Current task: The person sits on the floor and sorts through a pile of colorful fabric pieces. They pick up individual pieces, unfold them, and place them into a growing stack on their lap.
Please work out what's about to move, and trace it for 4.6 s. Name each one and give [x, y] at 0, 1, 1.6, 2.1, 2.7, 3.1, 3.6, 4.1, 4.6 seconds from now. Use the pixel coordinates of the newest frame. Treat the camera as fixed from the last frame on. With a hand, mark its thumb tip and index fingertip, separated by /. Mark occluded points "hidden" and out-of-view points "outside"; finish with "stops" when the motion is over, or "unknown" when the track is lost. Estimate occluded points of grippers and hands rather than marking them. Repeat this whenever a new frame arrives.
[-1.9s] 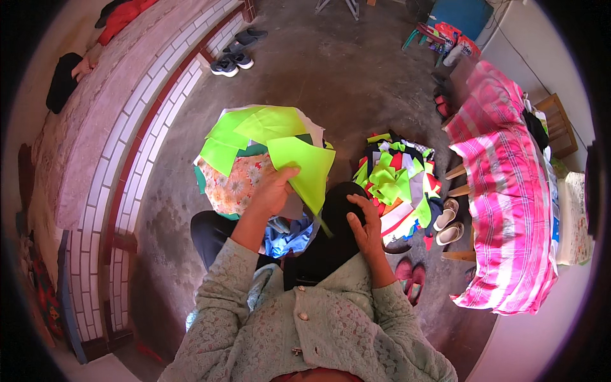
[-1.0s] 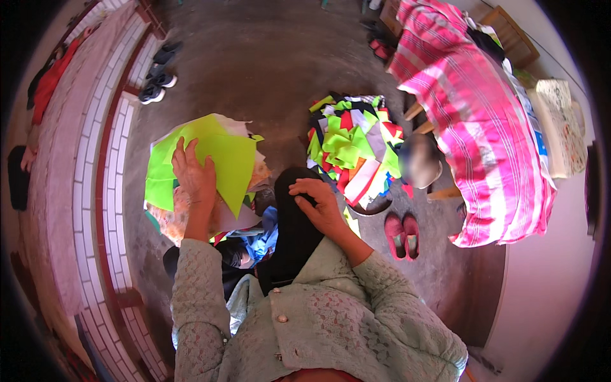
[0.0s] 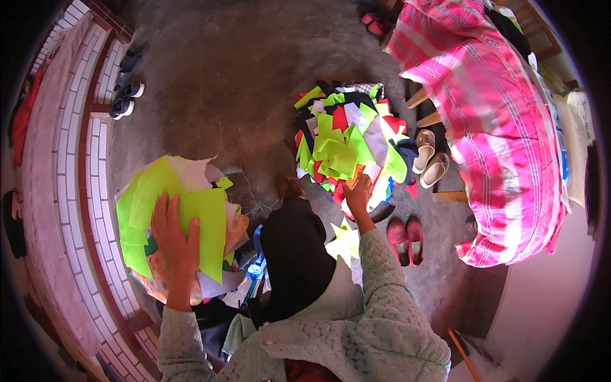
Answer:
large irregular neon green fabric piece: [339, 153] [348, 147] [352, 150] [353, 147] [396, 126] [349, 200] [325, 254] [305, 295] [212, 306]
left hand: [193, 222]/[175, 198] [194, 224]/[174, 204] [191, 225]/[171, 207] [193, 225]/[174, 205] [196, 215]/[177, 194] [200, 208]/[172, 187] [260, 263]/[229, 237] [243, 289]/[241, 279] [153, 319]/[148, 305]
right hand: [344, 185]/[360, 172] [370, 157]/[369, 150] [370, 158]/[383, 156] [374, 150]/[378, 145] [437, 112]/[434, 97] [385, 172]/[361, 154] [371, 211]/[340, 201] [362, 239]/[349, 206] [312, 227]/[305, 220]

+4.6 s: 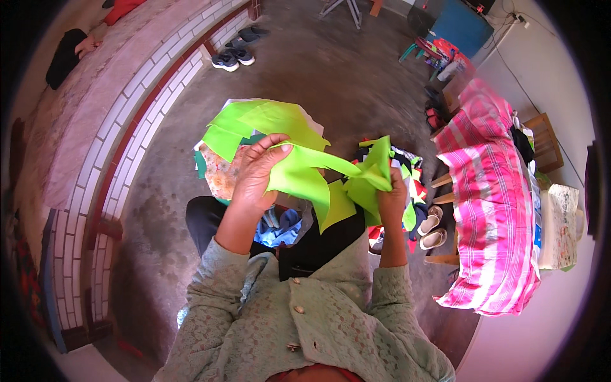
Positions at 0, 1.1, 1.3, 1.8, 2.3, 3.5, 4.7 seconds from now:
large irregular neon green fabric piece: [315, 178] [279, 188] [280, 187] [275, 187] [260, 187] [231, 151] [119, 150]
small neon green fabric piece: hidden hidden hidden hidden [392, 183] [294, 168] [288, 162]
left hand: [288, 146]/[288, 139] [267, 157]/[274, 149] [266, 153]/[273, 146] [259, 159]/[262, 150] [233, 154]/[238, 147] [166, 96]/[184, 87] [52, 112]/[63, 95]
right hand: [379, 181]/[380, 172] [363, 209]/[363, 186] [360, 209]/[360, 194] [347, 198]/[354, 186] [402, 179]/[398, 171] [297, 215]/[303, 196] [235, 111]/[244, 91]

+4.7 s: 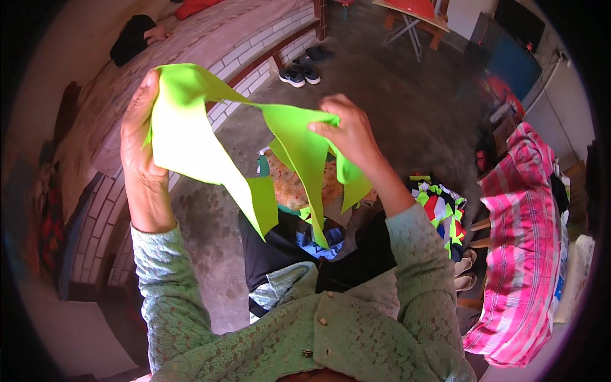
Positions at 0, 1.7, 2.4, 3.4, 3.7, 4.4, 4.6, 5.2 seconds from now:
large irregular neon green fabric piece: [205, 134] [323, 205] [334, 175] [319, 174] [319, 170] [314, 165] [324, 171] [324, 171]
small neon green fabric piece: [351, 180] [375, 229] [342, 255] [336, 258] [360, 248] [383, 215] [381, 215] [398, 217]
left hand: [147, 79]/[162, 68] [324, 178]/[329, 179] [336, 137]/[335, 140] [321, 137]/[315, 131] [314, 135]/[307, 128] [295, 144]/[291, 134] [321, 164]/[319, 151] [326, 171]/[323, 155]
right hand: [312, 125]/[321, 110] [353, 211]/[350, 188] [335, 226]/[347, 216] [332, 234]/[338, 231] [354, 217]/[361, 215] [367, 192]/[370, 185] [367, 190]/[370, 184] [405, 185]/[403, 186]

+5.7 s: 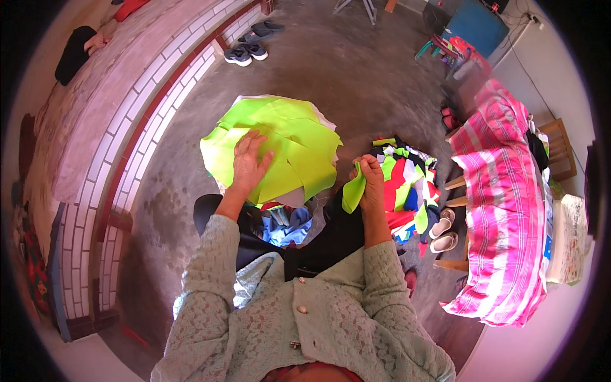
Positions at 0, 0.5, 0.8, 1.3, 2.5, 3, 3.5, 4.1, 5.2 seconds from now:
small neon green fabric piece: [353, 191] [335, 202] [316, 207] [300, 203] [301, 205] [296, 208] [294, 202] [270, 190] [248, 128]
left hand: [271, 154]/[265, 139] [332, 221]/[330, 200] [311, 204]/[315, 198] [290, 199]/[296, 190] [287, 199]/[293, 192] [282, 196]/[289, 189] [272, 190]/[279, 188] [257, 182]/[262, 171] [246, 134]/[238, 114]
right hand: [363, 161]/[364, 158] [347, 177]/[348, 171] [327, 188]/[327, 177] [309, 209]/[307, 182] [314, 205]/[304, 187] [303, 221]/[301, 185] [313, 201]/[314, 194] [318, 193]/[320, 191] [316, 196]/[315, 194]

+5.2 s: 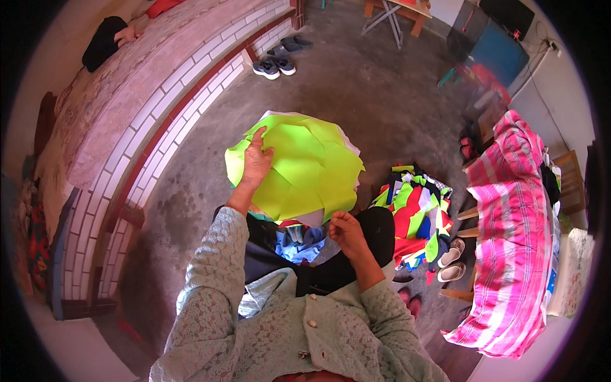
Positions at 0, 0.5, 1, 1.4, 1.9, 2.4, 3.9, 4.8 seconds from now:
red fabric piece with orange patch: [408, 248] [408, 248] [408, 248] [408, 248] [408, 248] [405, 243] [394, 196] [342, 197]
left hand: [272, 150]/[266, 129] [319, 164]/[310, 141] [313, 166]/[307, 143] [312, 166]/[307, 144] [308, 167]/[305, 144] [309, 168]/[305, 145] [366, 226]/[365, 189] [334, 213]/[330, 209]
right hand: [334, 217]/[334, 216] [332, 218]/[332, 217] [371, 208]/[368, 203] [412, 246]/[411, 244] [399, 261]/[403, 264] [400, 245]/[402, 247] [382, 201]/[386, 190] [351, 212]/[345, 203]

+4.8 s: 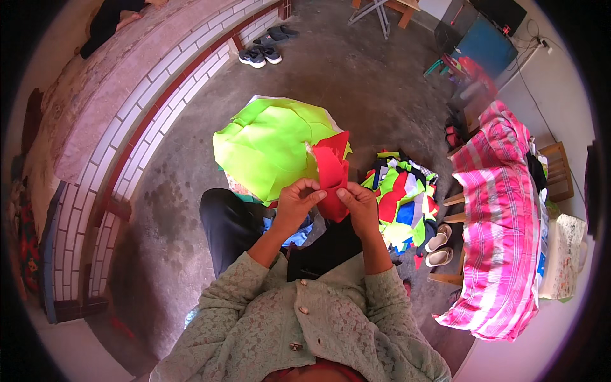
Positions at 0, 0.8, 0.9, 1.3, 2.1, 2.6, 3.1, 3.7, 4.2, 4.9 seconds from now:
red fabric piece with orange patch: [331, 175] [305, 154] [305, 145] [284, 135] [287, 136] [293, 140] stops
left hand: [323, 193]/[319, 189] [272, 148]/[270, 150] [272, 138]/[271, 139] [250, 133]/[253, 132] [259, 127]/[250, 115] [299, 106]/[284, 104] [306, 121]/[309, 103] [305, 130]/[307, 117] [304, 130]/[306, 116] [310, 130]/[305, 116]
right hand: [340, 191]/[333, 183] [345, 133]/[334, 134] [343, 122]/[332, 122] [303, 132]/[293, 131] [287, 174]/[290, 152] [287, 178]/[289, 156] [285, 178]/[288, 156] [312, 189]/[312, 172] [392, 233]/[389, 232] [396, 239]/[400, 249]

